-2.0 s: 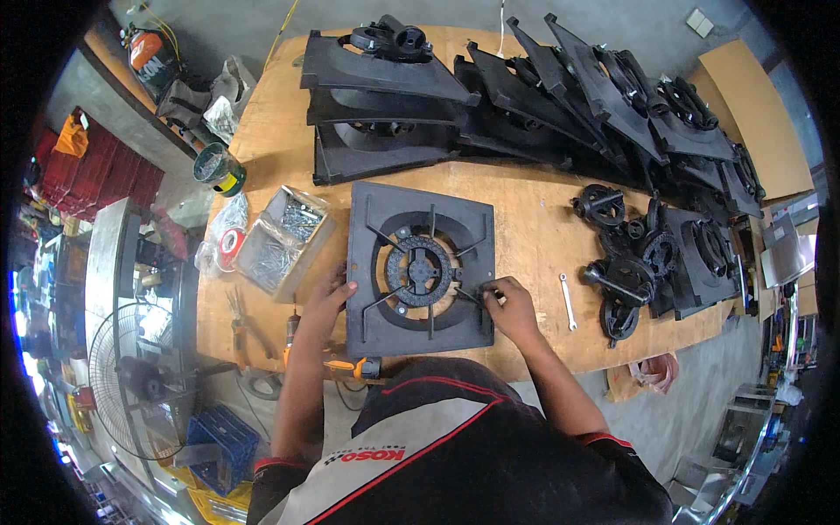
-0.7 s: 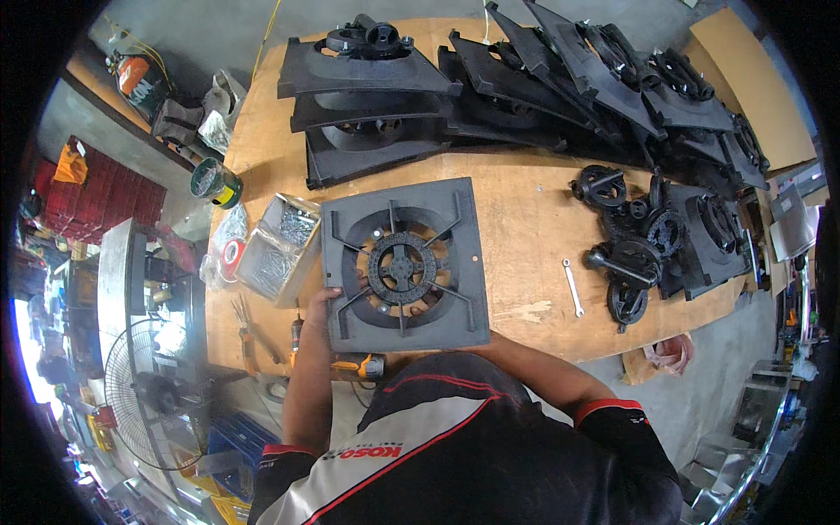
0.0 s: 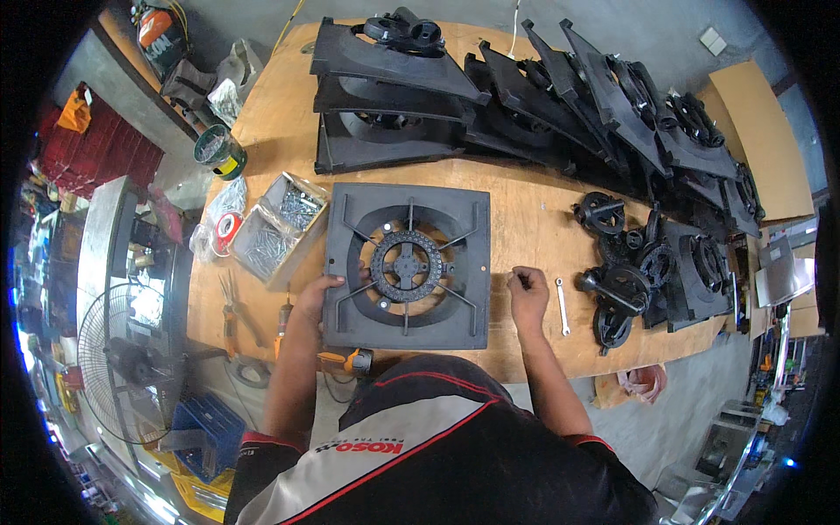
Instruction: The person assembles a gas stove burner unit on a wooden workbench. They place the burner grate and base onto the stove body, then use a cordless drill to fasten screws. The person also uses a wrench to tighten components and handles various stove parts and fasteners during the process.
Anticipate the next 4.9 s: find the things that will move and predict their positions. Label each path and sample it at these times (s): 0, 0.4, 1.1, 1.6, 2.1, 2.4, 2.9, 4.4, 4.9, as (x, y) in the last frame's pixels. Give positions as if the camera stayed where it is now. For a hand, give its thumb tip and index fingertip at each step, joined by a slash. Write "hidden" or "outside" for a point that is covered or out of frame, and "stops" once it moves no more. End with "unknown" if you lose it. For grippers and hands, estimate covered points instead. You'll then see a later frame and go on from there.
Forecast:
square black cast-iron stove with burner: (408, 266) (411, 264) (412, 264) (414, 263) (413, 264) (418, 262) (425, 260) (416, 265) (416, 265)
left hand: (340, 281)/(360, 265) (344, 280)/(361, 266) (347, 280)/(364, 266) (350, 280)/(361, 256) (348, 280)/(359, 254) (369, 278)/(372, 258) (307, 242)/(304, 227) (304, 214)/(301, 211) (308, 203)/(308, 203)
right hand: (507, 280)/(509, 272) (461, 271)/(456, 257) (459, 271)/(459, 263) (456, 272)/(460, 260) (458, 267)/(492, 233) (459, 268)/(500, 229) (465, 268)/(501, 230) (463, 293)/(472, 266) (325, 395)/(308, 358)

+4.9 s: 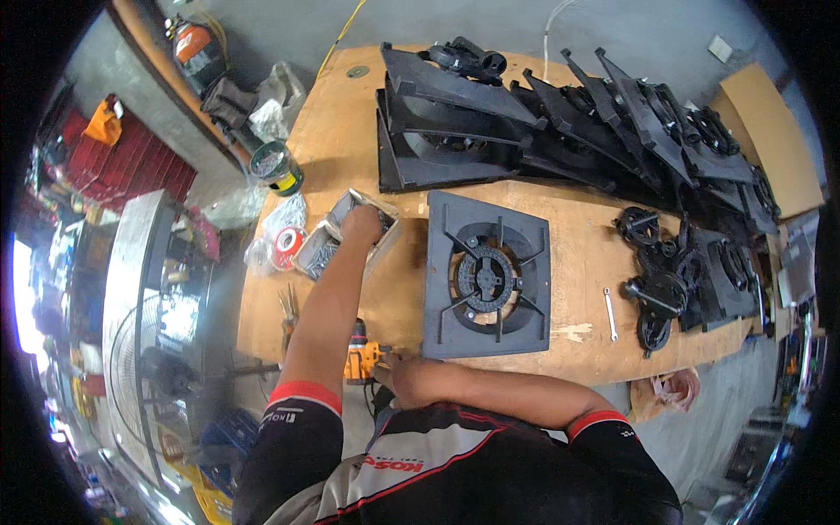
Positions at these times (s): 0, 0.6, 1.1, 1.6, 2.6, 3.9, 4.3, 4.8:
orange and black cordless drill: (369, 361) (367, 360) (434, 369) (548, 356) (536, 337) (530, 329) stops
left hand: (370, 221)/(369, 222) (378, 221)/(376, 218) (374, 223)/(374, 213) (400, 300)/(399, 295) (446, 299)/(465, 298) (459, 291)/(479, 293) (459, 293)/(478, 296) (422, 292)/(450, 306)
right hand: (395, 406)/(376, 370) (386, 371)/(374, 325) (437, 404)/(429, 351) (539, 384)/(537, 353) (532, 363)/(529, 340) (534, 354)/(528, 337) stops

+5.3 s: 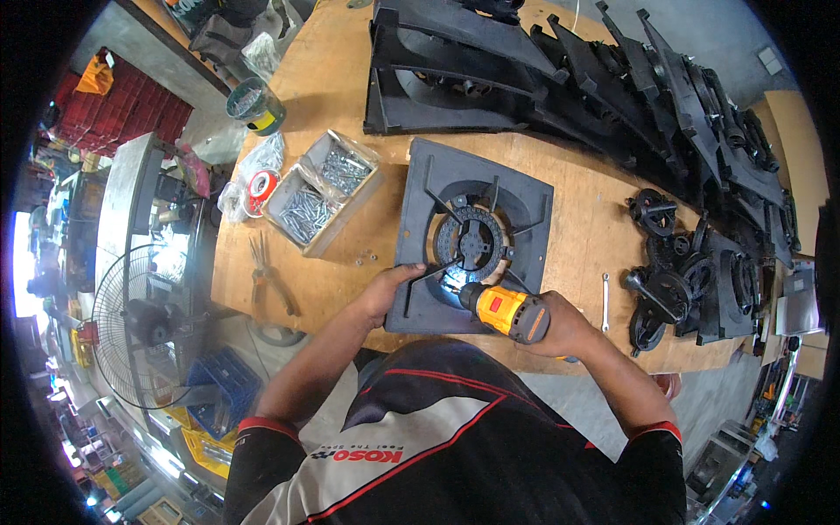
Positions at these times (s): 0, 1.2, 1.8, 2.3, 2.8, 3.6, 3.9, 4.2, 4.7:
orange and black cordless drill: (513, 315) (517, 318) (544, 294) (543, 208) (540, 208) (541, 212) (540, 212) (541, 214) (534, 218)
left hand: (420, 264)/(437, 274) (421, 272)/(435, 283) (376, 255)/(372, 246) (375, 260)/(374, 258) (450, 203)/(472, 203) (454, 193)/(484, 200) (456, 188)/(487, 198) stops
right hand: (515, 348)/(516, 322) (528, 343)/(508, 298) (555, 314)/(530, 272) (544, 242)/(533, 211) (542, 242)/(530, 211) (536, 245)/(521, 221) (535, 244)/(524, 222) (536, 246)/(527, 219) (542, 251)/(539, 216)

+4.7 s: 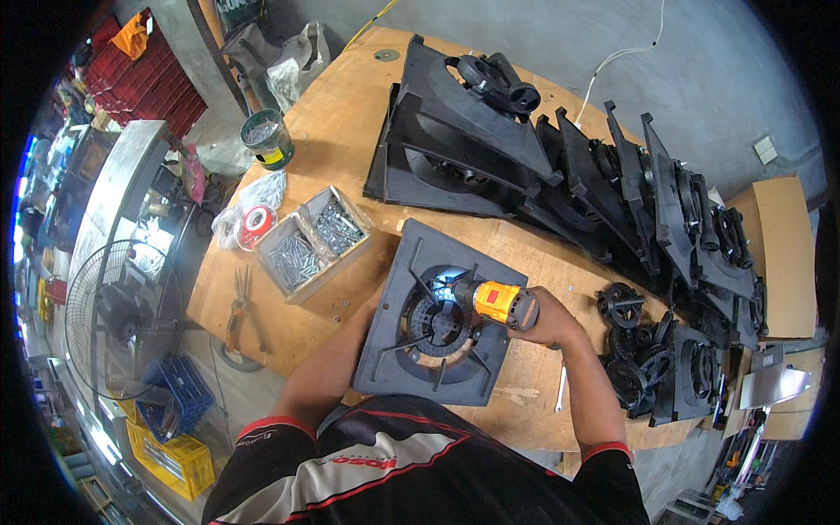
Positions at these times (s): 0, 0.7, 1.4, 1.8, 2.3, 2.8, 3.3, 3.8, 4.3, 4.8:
orange and black cordless drill: (505, 306) (506, 301) (506, 298) (506, 296) (503, 297) (502, 299) (502, 295) (501, 294) (501, 293) (553, 374)
left hand: (437, 266)/(467, 283) (441, 267)/(466, 281) (441, 271)/(465, 279) (399, 238)/(429, 256) (420, 264)/(426, 275) (419, 266)/(428, 276) (421, 270)/(426, 278) (419, 272)/(428, 277) (420, 272)/(424, 276) (397, 293)/(396, 273)
right hand: (507, 337)/(510, 304) (509, 332)/(507, 304) (507, 328)/(504, 299) (507, 326)/(504, 299) (506, 328)/(502, 302) (510, 329)/(508, 299) (511, 322)/(499, 291) (518, 318)/(494, 286) (522, 317)/(496, 286) (536, 387)/(553, 368)

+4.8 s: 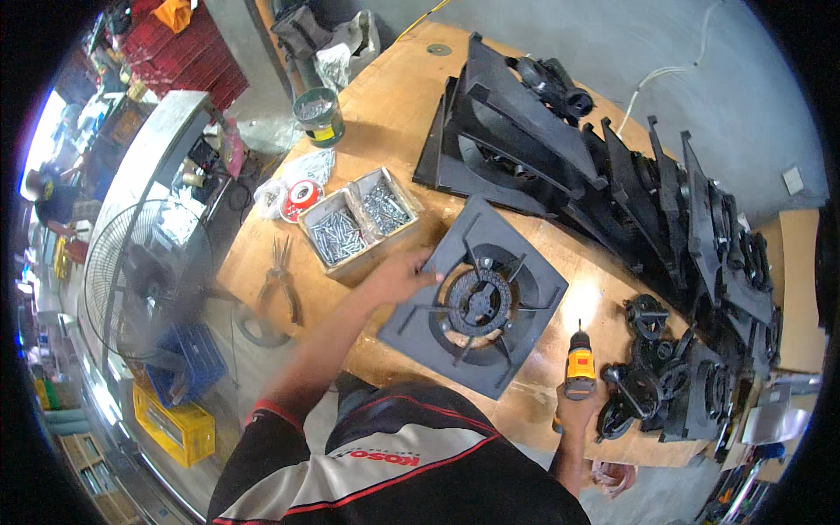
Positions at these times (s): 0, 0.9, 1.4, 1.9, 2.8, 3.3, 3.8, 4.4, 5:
square black cast-iron stove with burner: (476, 298) (474, 287) (469, 292) (440, 328) (449, 305) (460, 306) (450, 308) stops
orange and black cordless drill: (579, 370) (542, 403) (542, 403) (542, 403) (532, 397) (561, 393) (475, 333) (469, 303) (468, 298)
left hand: (436, 277)/(436, 258) (370, 296)/(361, 284) (392, 300)/(399, 300) (366, 285)/(381, 288) (393, 295)/(400, 286) (417, 308)/(424, 304) (413, 312)/(421, 305) (414, 308)/(419, 298) (415, 309)/(418, 295)
right hand: (559, 385)/(577, 367) (548, 327)/(569, 308) (539, 328)/(548, 318) (501, 389)/(509, 380) (514, 415)/(537, 391) (554, 415)/(569, 391) (468, 371)/(478, 350) (464, 345)/(473, 324) (463, 340)/(473, 316)

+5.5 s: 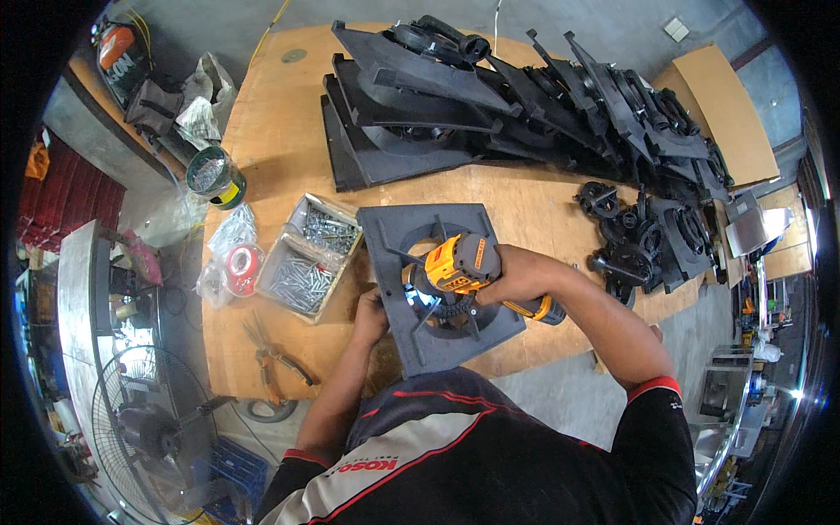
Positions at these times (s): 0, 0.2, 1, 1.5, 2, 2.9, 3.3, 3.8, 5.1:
square black cast-iron stove with burner: (437, 283) (437, 284) (438, 283) (440, 281) (440, 279) (440, 282) (500, 285) (530, 279) (475, 277)
orange and black cordless drill: (466, 268) (466, 268) (442, 264) (443, 270) (456, 264) (570, 296) (581, 300) stops
small silver wrench: (577, 277) (577, 277) (577, 277) (577, 277) (577, 277) (577, 277) (576, 280) (571, 271) (509, 306)
left hand: (406, 305)/(405, 292) (403, 305)/(403, 292) (393, 275)/(393, 263) (392, 277)/(394, 268) (393, 277)/(391, 265) (397, 279)/(387, 255) (513, 266)/(477, 251) (556, 300)/(538, 263) (480, 285)/(475, 257)
right hand: (482, 304)/(471, 281) (482, 305)/(472, 282) (478, 290)/(465, 264) (480, 281)/(464, 263) (489, 284)/(469, 263) (563, 302)/(566, 279) (574, 293)/(572, 282) (567, 283)/(569, 280) (512, 309)/(515, 311)

